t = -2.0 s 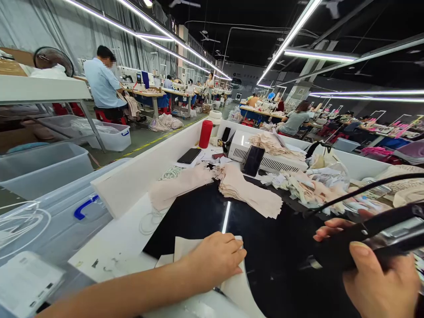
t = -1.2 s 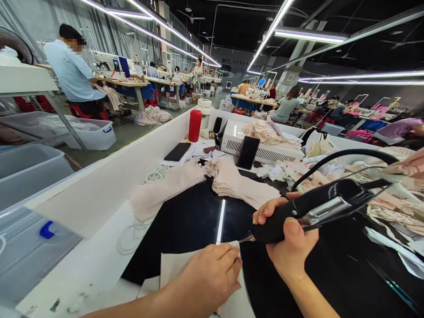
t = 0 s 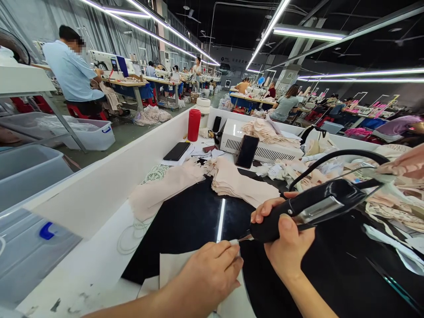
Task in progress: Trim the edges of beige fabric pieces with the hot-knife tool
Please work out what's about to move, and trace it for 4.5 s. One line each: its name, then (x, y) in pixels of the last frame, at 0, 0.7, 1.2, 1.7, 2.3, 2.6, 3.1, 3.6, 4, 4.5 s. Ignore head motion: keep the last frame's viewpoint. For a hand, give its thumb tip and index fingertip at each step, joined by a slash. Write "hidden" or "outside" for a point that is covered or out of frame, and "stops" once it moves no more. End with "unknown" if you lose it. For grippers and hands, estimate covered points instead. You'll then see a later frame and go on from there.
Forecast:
black hot-knife tool: (309, 208) (309, 208) (308, 210) (302, 209) (392, 258) (399, 277) (396, 280) (400, 280) (395, 272) (394, 272)
beige fabric piece: (202, 283) (201, 282) (200, 281) (199, 282) (192, 253) (194, 251) (194, 251) (192, 249) stops
left hand: (245, 279)/(241, 260) (242, 280)/(237, 260) (241, 281)/(238, 259) (241, 280)/(237, 260) (237, 269)/(246, 269) (250, 289)/(255, 295) (259, 272)/(258, 281) (256, 277)/(253, 286) stops
right hand: (279, 212)/(285, 198) (281, 213)/(285, 198) (280, 216)/(283, 198) (274, 214)/(280, 199) (342, 253)/(343, 234) (346, 271)/(343, 252) (344, 273)/(345, 250) (348, 275)/(348, 249) (344, 263)/(350, 246) (346, 265)/(349, 246)

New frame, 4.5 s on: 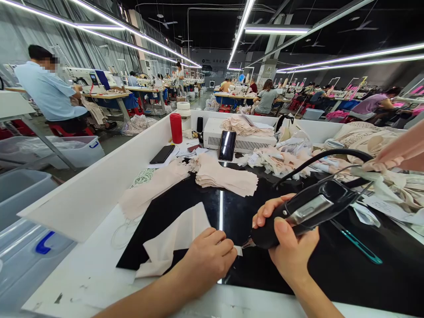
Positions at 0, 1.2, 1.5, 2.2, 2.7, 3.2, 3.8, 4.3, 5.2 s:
black hot-knife tool: (302, 212) (303, 218) (309, 219) (313, 222) (316, 223) (320, 225) (319, 225) (319, 227) (296, 212)
left hand: (231, 248)/(232, 255) (231, 249)/(233, 253) (225, 248)/(231, 249) (216, 246)/(222, 248) (221, 249)/(226, 249) (219, 252)/(225, 254) (229, 276)/(232, 255) (235, 278)/(235, 257) (233, 276)/(234, 259)
right hand: (273, 214)/(281, 203) (272, 218)/(281, 208) (277, 219)/(285, 207) (282, 224)/(288, 211) (284, 226)/(290, 212) (287, 227)/(293, 213) (286, 228)/(293, 214) (287, 228)/(292, 215) (267, 213)/(276, 202)

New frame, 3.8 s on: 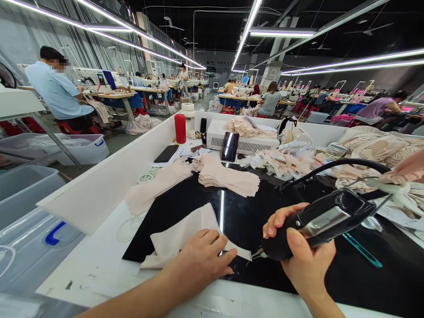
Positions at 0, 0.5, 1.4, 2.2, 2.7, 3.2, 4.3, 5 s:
black hot-knife tool: (317, 223) (317, 224) (295, 209) (289, 209) (307, 217) (303, 215) (314, 224) (308, 202)
beige fabric piece: (184, 232) (185, 232) (185, 233) (184, 233) (185, 232) (184, 232) (185, 233) (205, 229)
left hand: (229, 272)/(232, 252) (235, 274)/(236, 253) (233, 272)/(234, 255) (232, 272)/(236, 256) (231, 270)/(236, 257) (232, 270)/(236, 255) (235, 270)/(233, 257) (200, 237)/(211, 238)
right hand: (285, 224)/(292, 212) (286, 224)/(292, 213) (268, 210)/(277, 201) (264, 210)/(274, 202) (277, 217)/(286, 206) (275, 215)/(284, 205) (281, 221)/(291, 210) (281, 199)/(295, 192)

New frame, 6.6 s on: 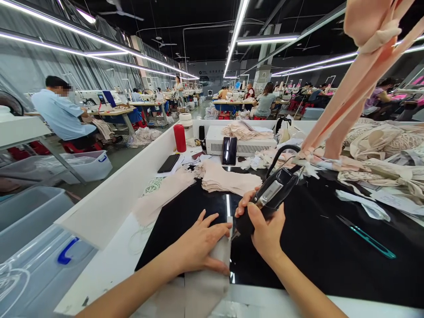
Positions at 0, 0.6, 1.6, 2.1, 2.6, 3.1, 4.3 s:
black hot-knife tool: (270, 196) (268, 197) (256, 198) (263, 198) (266, 197) (264, 204) (267, 212)
left hand: (229, 274)/(229, 242) (227, 277)/(226, 245) (228, 278)/(233, 235) (227, 276)/(230, 241) (229, 278)/(227, 243) (228, 277)/(226, 245) (226, 278)/(233, 231)
right hand: (246, 202)/(257, 194) (247, 197)/(257, 190) (233, 203)/(245, 196) (241, 201)/(252, 194) (242, 200)/(255, 192) (243, 206)/(254, 199) (245, 219)/(253, 206)

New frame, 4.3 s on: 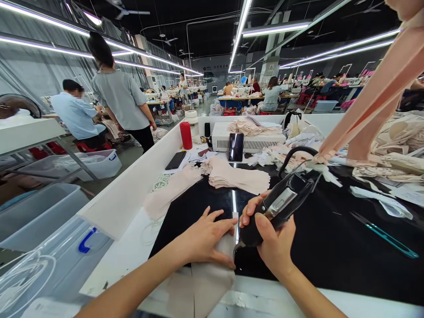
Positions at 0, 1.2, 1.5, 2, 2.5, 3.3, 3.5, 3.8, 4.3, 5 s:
black hot-knife tool: (277, 206) (276, 207) (277, 206) (278, 208) (276, 208) (273, 206) (272, 206) (277, 212) (272, 214) (278, 211)
beige fabric piece: (207, 276) (205, 283) (203, 283) (202, 282) (202, 282) (200, 283) (200, 284) (200, 283) (200, 282) (210, 252)
left hand: (234, 269)/(240, 225) (235, 273)/(234, 253) (233, 272)/(232, 254) (232, 273)/(232, 253) (231, 272)/(231, 253) (229, 271)/(232, 253) (229, 270)/(232, 253) (228, 270)/(231, 252) (229, 270)/(231, 250) (222, 265)/(220, 268)
right hand: (254, 212)/(262, 200) (252, 211)/(262, 201) (254, 210)/(262, 200) (254, 213)/(262, 202) (253, 213)/(262, 203) (251, 211)/(260, 199) (248, 210)/(258, 200) (252, 216)/(260, 204) (248, 218)/(255, 209) (255, 212)/(264, 202)

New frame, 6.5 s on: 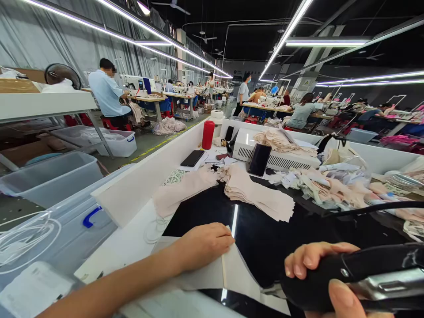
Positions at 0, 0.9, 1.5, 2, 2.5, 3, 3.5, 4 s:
black hot-knife tool: (361, 279) (283, 198) (283, 200) (294, 208) (295, 210) (303, 217) (296, 218) (311, 224)
right hand: (331, 275)/(328, 251) (260, 197)/(270, 192) (258, 198)/(269, 193) (267, 207)/(277, 198) (268, 207)/(279, 201) (273, 213)/(285, 207) (269, 214)/(280, 208) (280, 221)/(291, 213)

